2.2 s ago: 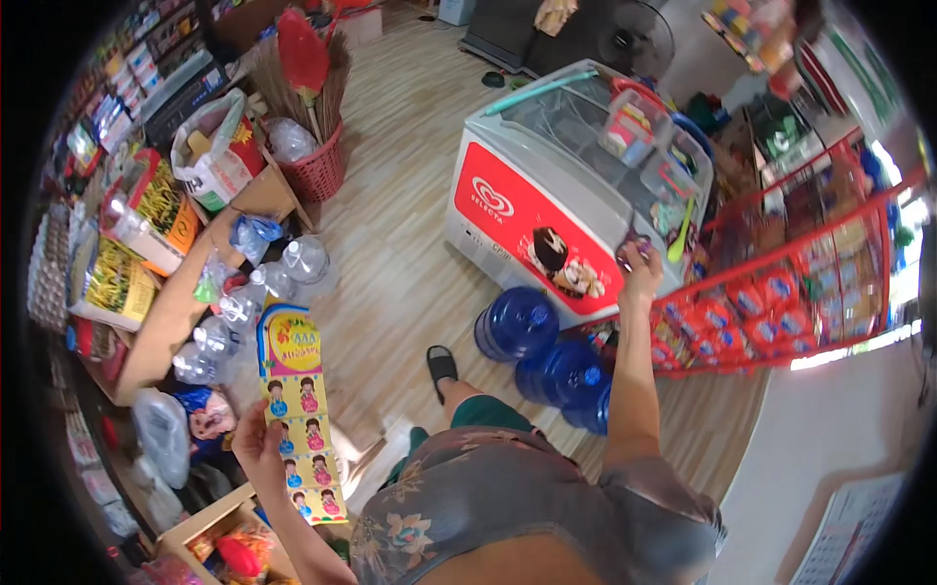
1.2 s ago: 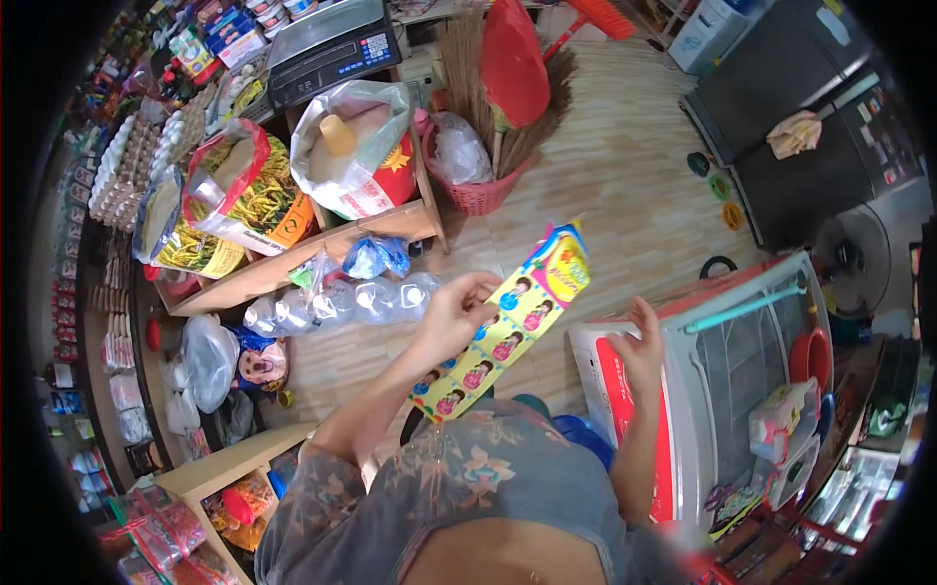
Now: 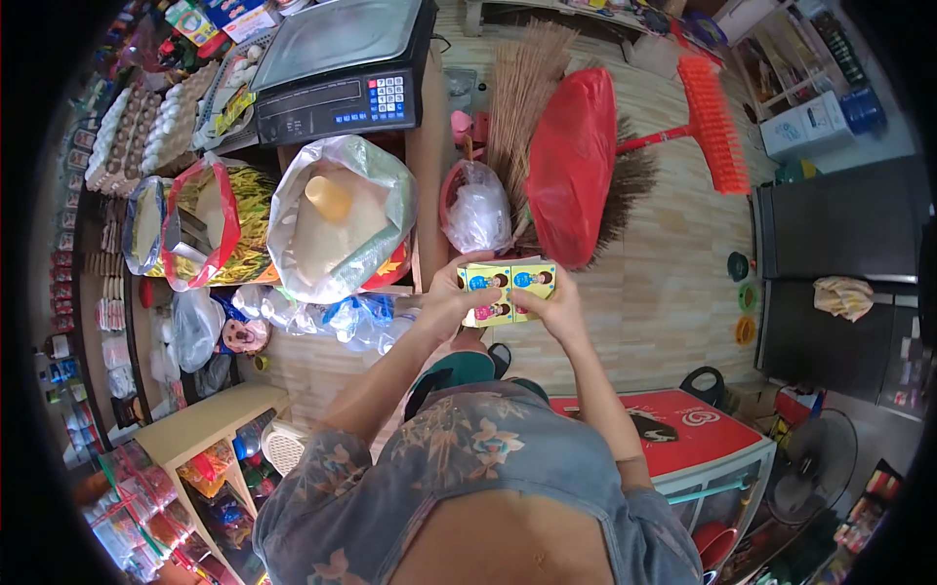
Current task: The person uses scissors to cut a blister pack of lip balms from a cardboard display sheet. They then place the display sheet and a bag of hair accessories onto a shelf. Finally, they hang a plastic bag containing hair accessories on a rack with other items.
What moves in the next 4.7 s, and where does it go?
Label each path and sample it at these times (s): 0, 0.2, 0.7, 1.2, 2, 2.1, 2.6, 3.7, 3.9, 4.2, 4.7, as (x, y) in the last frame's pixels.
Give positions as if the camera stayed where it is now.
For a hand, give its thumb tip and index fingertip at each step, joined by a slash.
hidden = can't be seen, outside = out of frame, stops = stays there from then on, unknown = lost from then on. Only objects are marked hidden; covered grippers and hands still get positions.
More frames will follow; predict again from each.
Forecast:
yellow cardboard lip balm display sheet: (507, 291) (494, 283) (510, 268) (528, 314) (601, 282) (581, 280) (650, 276) (764, 375) (770, 343) (800, 300) (843, 215)
clear plastic bag with yellow label: (477, 209) (477, 209) (477, 209) (480, 221) (585, 193) (565, 198) (603, 237) (805, 323) (805, 286) (822, 230) (828, 161)
left hand: (500, 295)/(493, 259) (483, 278)/(481, 263) (494, 264)/(497, 250) (477, 229)/(460, 217) (528, 244)/(533, 232) (536, 260)/(550, 236) (505, 254)/(475, 142) (803, 237)/(815, 236) (797, 207)/(809, 212) (815, 188)/(834, 187) (822, 147)/(835, 135)
right hand: (510, 294)/(522, 271) (507, 286)/(521, 253) (518, 271)/(527, 263) (538, 317)/(546, 316) (626, 272)/(624, 241) (612, 272)/(608, 242) (684, 260)/(684, 234) (775, 383)/(785, 377) (779, 355)/(785, 345) (809, 313)/(811, 306) (849, 228)/(849, 222)

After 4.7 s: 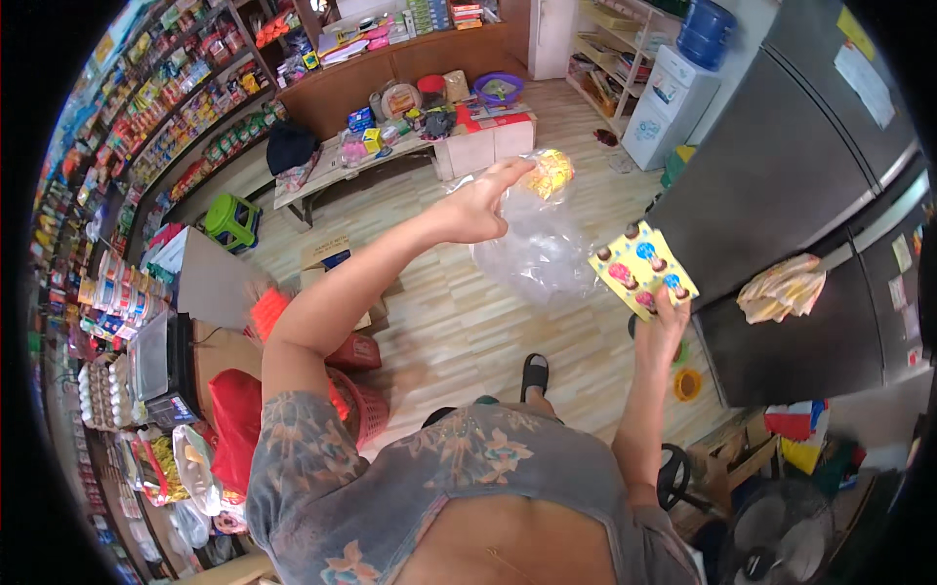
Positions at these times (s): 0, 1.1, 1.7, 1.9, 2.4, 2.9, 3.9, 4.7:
yellow cardboard lip balm display sheet: (643, 271) (429, 112) (426, 87) (441, 76) (462, 91) (461, 98) hidden hidden
clear plastic bag with yellow label: (530, 234) (365, 108) (396, 66) (409, 71) (440, 96) (445, 94) (443, 96) (445, 71)
left hand: (497, 226)/(532, 169) (335, 112)/(334, 94) (372, 78)/(369, 70) (386, 84)/(382, 79) (425, 117)/(422, 113) (432, 112)/(438, 107) (445, 106)/(454, 94) (442, 87)/(451, 85)
right hand: (661, 287)/(670, 265) (436, 105)/(430, 105) (428, 81)/(426, 81) (442, 71)/(441, 71) (464, 90)/(466, 89) (462, 97)/(468, 98) (454, 121)/(460, 120) (505, 134)/(509, 133)

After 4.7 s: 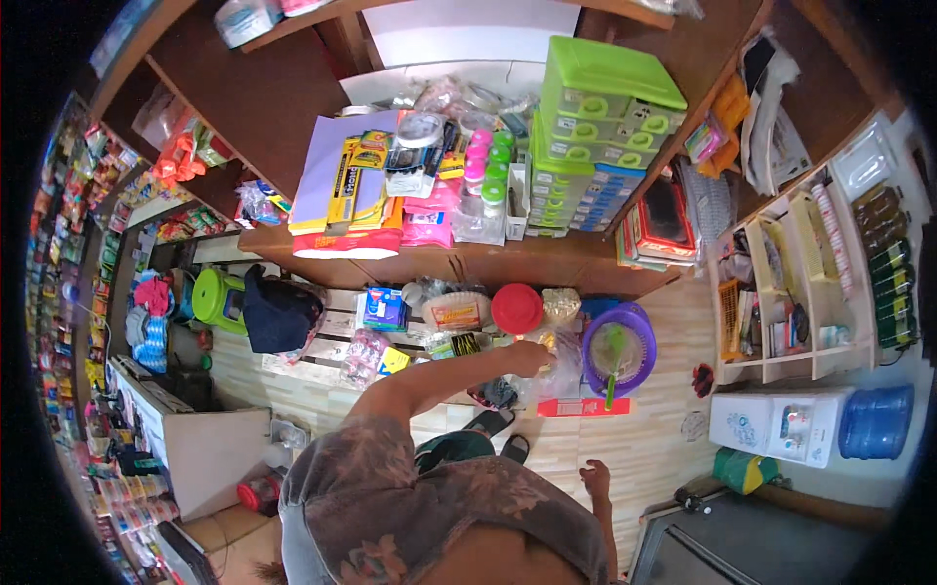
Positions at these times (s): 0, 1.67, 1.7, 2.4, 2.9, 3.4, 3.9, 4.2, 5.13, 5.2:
left hand: (534, 369)/(550, 365) outside outside outside outside unknown
right hand: (577, 470)/(585, 460) outside outside outside outside outside outside outside outside outside

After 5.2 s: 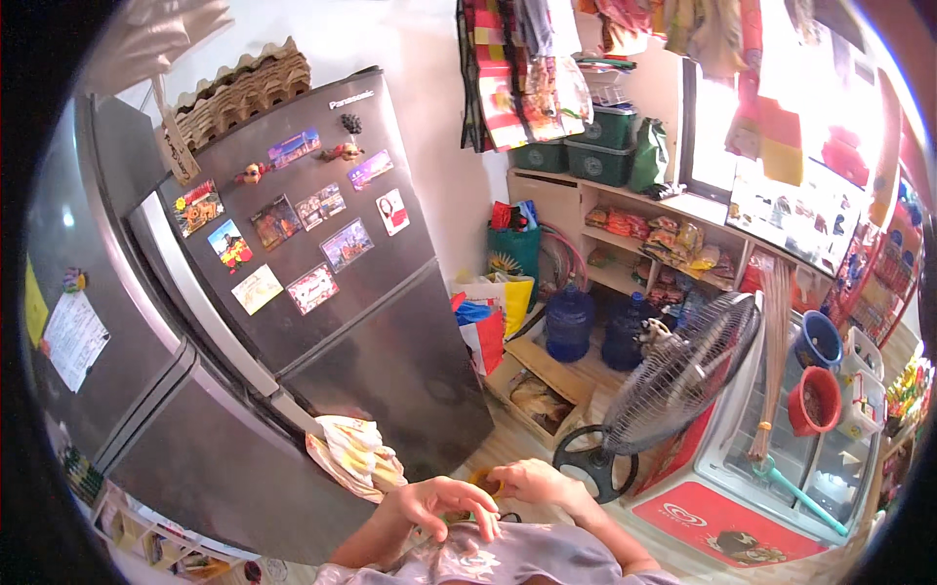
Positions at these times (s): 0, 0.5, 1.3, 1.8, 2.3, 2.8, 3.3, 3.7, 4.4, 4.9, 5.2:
blue-grey cloths on hangers: (539, 26) (539, 26) (539, 26) (539, 26) outside (550, 7) (548, 2) (560, 3) (545, 7) (542, 9) (535, 13)
purple plastic chain hanger: hidden hidden hidden hidden hidden (518, 71) (521, 70) (523, 69) (484, 63) stops
left hand: (439, 541)/(497, 510) (448, 436)/(482, 411) (556, 163)/(546, 138) (553, 42)/(522, 26) (573, 41)/(562, 22) (608, 40)/(591, 14) (574, 36)/(571, 28) (544, 46)/(532, 40) (481, 41)/(491, 32) (485, 34)/(492, 31) (488, 31)/(495, 29)
right hand: (503, 493)/(494, 479) (545, 398)/(538, 378) (636, 368)/(632, 352) (645, 360)/(639, 344) (647, 347)/(645, 333) (600, 105)/(598, 100) (579, 19)/(586, 4) (606, 23)/outside (607, 24)/outside (612, 31)/(598, 7) (597, 42)/(594, 22)

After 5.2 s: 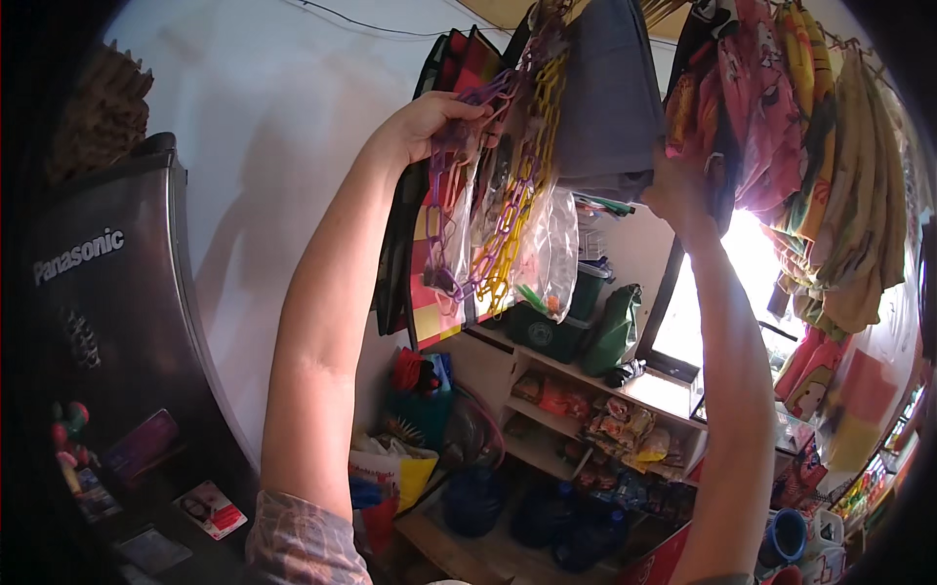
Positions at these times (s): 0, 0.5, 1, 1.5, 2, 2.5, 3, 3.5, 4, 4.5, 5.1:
blue-grey cloths on hangers: (611, 102) (541, 63) (541, 63) (541, 63) (541, 63) (541, 63) (541, 63) (541, 63) (592, 104) (586, 68) (586, 68)
purple plastic chain hanger: (457, 190) (467, 203) (468, 198) (452, 169) (425, 159) (421, 153) (496, 171) (505, 215) (505, 215) (503, 166) (491, 181)
yellow plastic chain hanger: (527, 183) (527, 183) (527, 183) (517, 156) (485, 175) (533, 173) (530, 185) (523, 182) (548, 98) (521, 160) (547, 178)
clear plastic bag of colorful hair accessories: (549, 256) (549, 256) (549, 256) (548, 256) (518, 261) (584, 253) (573, 264) (554, 259) (501, 254) (548, 255) (597, 257)
left hand: (483, 109)/(495, 111) (487, 100)/(504, 100) (500, 93)/(513, 95) (504, 100)/(508, 95) (462, 84)/(458, 98) (452, 114)/(457, 108) (503, 116)/(497, 99) (562, 124)/(568, 131) (550, 127)/(552, 138) (530, 127)/(506, 105) (498, 126)/(503, 98)
right hand: (654, 188)/(657, 152) (558, 155)/(562, 142) (586, 123)/(580, 114) (549, 149)/(570, 119) (512, 128)/(530, 119) (591, 126)/(587, 105) (561, 130)/(562, 118) (569, 126)/(569, 121) (579, 95)/(589, 93) (554, 87)/(551, 75) (634, 99)/(629, 94)

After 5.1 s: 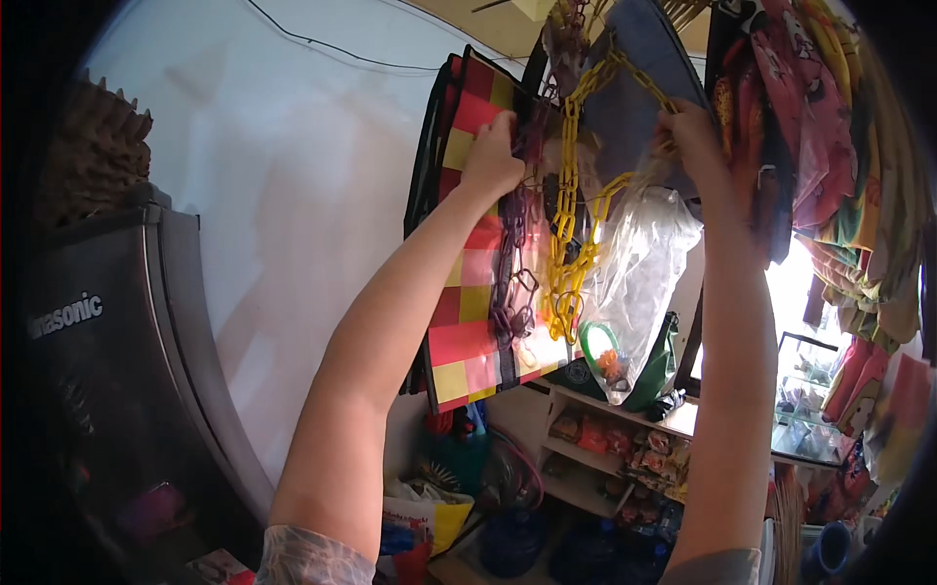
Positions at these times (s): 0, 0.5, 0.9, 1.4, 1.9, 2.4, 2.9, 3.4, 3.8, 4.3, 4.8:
blue-grey cloths on hangers: (644, 95) (644, 95) (609, 101) (607, 83) stops
purple plastic chain hanger: (518, 219) (479, 154) (479, 154) (479, 154) (479, 154) (479, 154) (479, 154) (484, 189) (487, 214) (487, 193) (475, 196)
yellow plastic chain hanger: (578, 212) (576, 213) (563, 98) (493, 115) (535, 140) (517, 137) (529, 159) (529, 114) (560, 178) (565, 182) (561, 186)
clear plastic bag of colorful hair accessories: (637, 292) (637, 300) (537, 271) (414, 237) (454, 255) (439, 252) (426, 257) (468, 276) (585, 308) (593, 300) (606, 300)
left hand: (520, 159)/(523, 127) (579, 139)/(580, 134) (540, 101)/(551, 116) (454, 92)/(470, 104) (474, 110)/(482, 119) (482, 115)/(492, 121) (473, 109)/(490, 113) (516, 110)/(522, 123) (559, 95)/(528, 79) (522, 92)/(532, 86) (507, 100)/(519, 94)
right hand: (659, 115)/(654, 110) (602, 101)/(596, 90) (590, 96)/(596, 83) (533, 47)/(535, 43) (578, 28)/(582, 29) (529, 38)/(536, 45) (543, 47)/(550, 52) (534, 62)/(541, 53) (572, 45)/(571, 48) (609, 43)/(604, 49) (604, 44)/(592, 46)

